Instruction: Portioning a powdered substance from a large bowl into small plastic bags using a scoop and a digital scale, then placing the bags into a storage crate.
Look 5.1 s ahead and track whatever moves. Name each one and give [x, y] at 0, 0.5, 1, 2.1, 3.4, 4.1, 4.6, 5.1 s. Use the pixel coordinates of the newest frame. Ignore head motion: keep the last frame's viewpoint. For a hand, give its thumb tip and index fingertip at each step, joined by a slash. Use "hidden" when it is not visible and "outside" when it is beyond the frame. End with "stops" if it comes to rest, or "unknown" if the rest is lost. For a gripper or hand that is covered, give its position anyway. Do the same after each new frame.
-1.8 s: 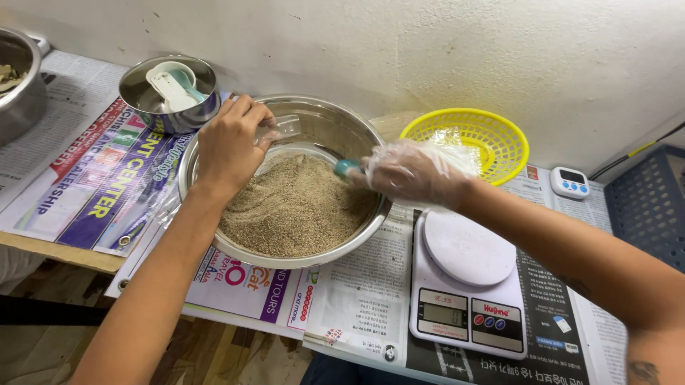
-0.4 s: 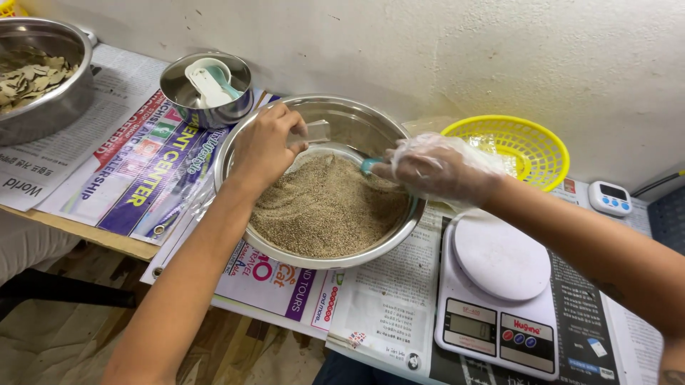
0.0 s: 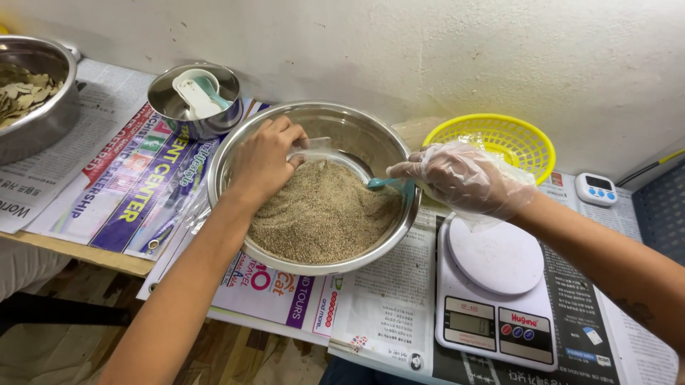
teal measuring scoop: [390, 184] [393, 173] [387, 138] [357, 86] [393, 194] stops
small clear plastic bag: [311, 149] [315, 154] [313, 153] [313, 137] [503, 209] [502, 226] [497, 234] [494, 239]
left hand: [301, 160]/[301, 150] [303, 167]/[306, 159] [314, 166]/[306, 160] [303, 126]/[330, 153] [501, 171]/[512, 182] [494, 234]/[489, 205] [487, 244]/[481, 242] [490, 243]/[480, 240]
right hand: [414, 179]/[401, 174] [431, 157]/[404, 163] [427, 128]/[405, 122] [401, 74]/[381, 70] [493, 223]/[487, 211] [494, 236]/[498, 229] [501, 239]/[495, 239] [504, 239]/[493, 239]

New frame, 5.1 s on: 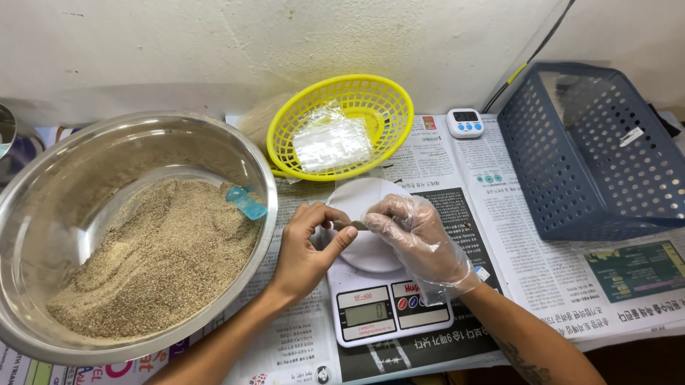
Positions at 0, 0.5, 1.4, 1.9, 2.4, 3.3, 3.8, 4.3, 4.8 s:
small clear plastic bag: [358, 224] [359, 227] [355, 223] [352, 226] [353, 229] [372, 226] [364, 223] stops
left hand: [357, 227]/[349, 225] [353, 224]/[351, 228] [348, 223]/[350, 220] [350, 229]/[345, 218] [353, 233]/[342, 210] [365, 230]/[357, 227] [344, 220]/[329, 196] [338, 219]/[326, 198] [336, 219]/[327, 201]
right hand: [368, 219]/[360, 221] [364, 234]/[361, 216] [367, 225]/[362, 220] [364, 231]/[353, 220] [359, 231]/[356, 219] [409, 321]/[409, 311] [425, 298]/[425, 286] [398, 210]/[400, 202] [382, 205]/[385, 196]

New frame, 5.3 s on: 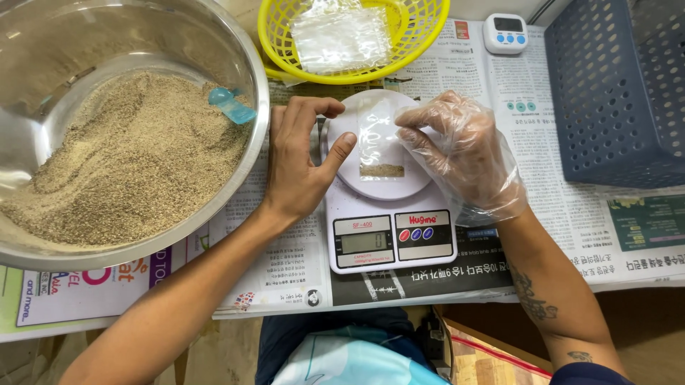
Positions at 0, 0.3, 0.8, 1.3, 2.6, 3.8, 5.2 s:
small clear plastic bag: [380, 139] [380, 139] [380, 139] [380, 139] [359, 145] [395, 159] [594, 100]
left hand: [351, 134]/[342, 113] [352, 136]/[344, 115] [353, 140]/[344, 116] [347, 137]/[344, 116] [348, 154]/[331, 128] [384, 166]/[377, 158] [595, 116]/[605, 83]
right hand: [398, 130]/[402, 117] [398, 131]/[400, 118] [397, 132]/[399, 122] [408, 125]/[401, 118] [392, 151]/[384, 133] [399, 157]/[392, 157] [596, 115]/[607, 103]

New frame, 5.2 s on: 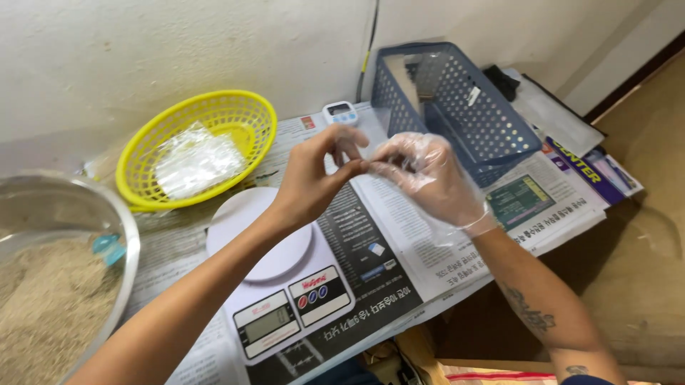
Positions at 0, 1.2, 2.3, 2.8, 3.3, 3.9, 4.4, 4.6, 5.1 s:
small clear plastic bag: [361, 158] [438, 83] hidden hidden hidden hidden hidden hidden hidden
small clear plastic bag: hidden hidden hidden hidden hidden hidden [188, 165] [189, 166] [174, 153]
left hand: [373, 166]/[365, 145] [427, 51]/[434, 58] [420, 57]/[427, 53] [419, 69]/[430, 55] [369, 46]/[377, 40] [181, 158]/[172, 144] [184, 188]/[174, 166] [171, 169]/[169, 162] [144, 149]/[146, 136]
right hand: [364, 168]/[366, 158] [445, 97]/[447, 92] [414, 116]/[420, 112] [420, 118]/[424, 115] [422, 98]/[410, 94] [298, 100]/[299, 95] [209, 182]/[192, 156] [204, 187]/[186, 158] [188, 151]/[184, 150]

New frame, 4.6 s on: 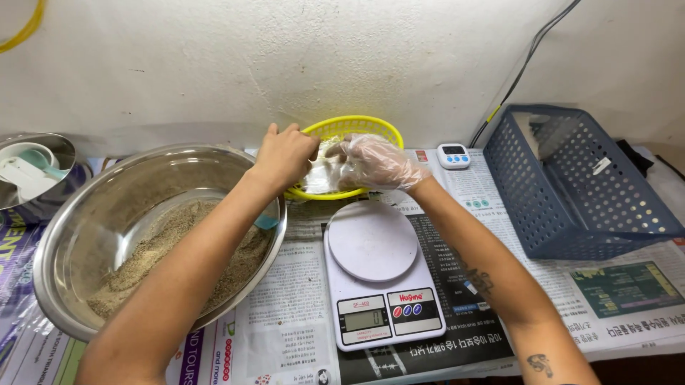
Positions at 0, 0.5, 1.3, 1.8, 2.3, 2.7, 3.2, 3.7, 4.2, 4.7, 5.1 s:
small clear plastic bag: [326, 166] [324, 152] [375, 197] [365, 215] [360, 213] [356, 224] [358, 235] [359, 242] [338, 225] [356, 226] [365, 226]
left hand: [308, 164]/[309, 159] [303, 144]/[307, 135] [376, 195]/[369, 200] [360, 215]/[346, 221] [360, 214]/[349, 216] [352, 219]/[352, 209] [346, 215]/[349, 217] [362, 227]/[359, 240] [374, 230]/[377, 224] [350, 224]/[356, 212] [376, 238]/[375, 222]
right hand: [339, 185]/[331, 158] [337, 153]/[333, 151] [379, 195]/[374, 190] [373, 215]/[375, 201] [371, 212]/[367, 210] [361, 221]/[353, 211] [350, 262]/[332, 228] [343, 268]/[345, 239] [346, 263]/[333, 225] [374, 237]/[360, 232] [387, 218]/[387, 217]

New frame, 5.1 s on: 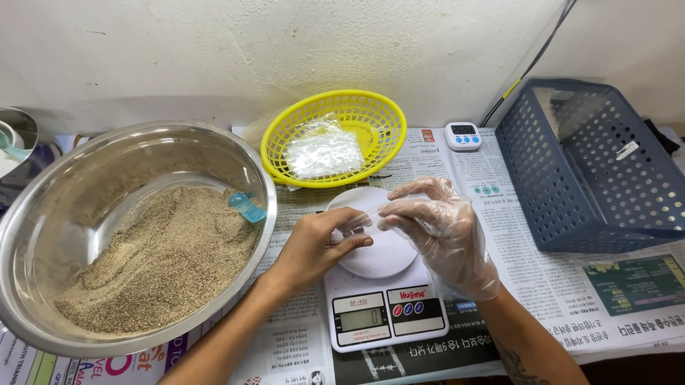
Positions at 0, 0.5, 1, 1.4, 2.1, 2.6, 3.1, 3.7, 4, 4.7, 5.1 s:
teal measuring scoop: [247, 207] [247, 207] [247, 207] [229, 201] [214, 175] [205, 165] [145, 194] [171, 163] [147, 171] [176, 172] [158, 211]
small clear plastic bag: [359, 222] [365, 221] [111, 261] [65, 180] [111, 194] [92, 185] [58, 184] [57, 183] [66, 184] [98, 177] [128, 174]
left hand: [371, 237]/[371, 218] [368, 245]/[362, 221] [160, 257]/[146, 236] [92, 189]/[86, 173] [128, 207]/[115, 186] [109, 200]/[94, 185] [81, 192]/[72, 181] [76, 194]/[70, 186] [83, 197]/[74, 188] [112, 202]/[103, 184] [133, 203]/[124, 184]
right hand: [384, 219]/[384, 217] [392, 202]/[380, 193] [269, 232]/[251, 212] [205, 216]/[205, 206] [211, 172]/[231, 165] [212, 146]/[219, 156] [153, 179]/[130, 185] [177, 162]/[185, 173] [137, 169]/[165, 182] [178, 164]/[176, 164] [161, 212]/[171, 209]

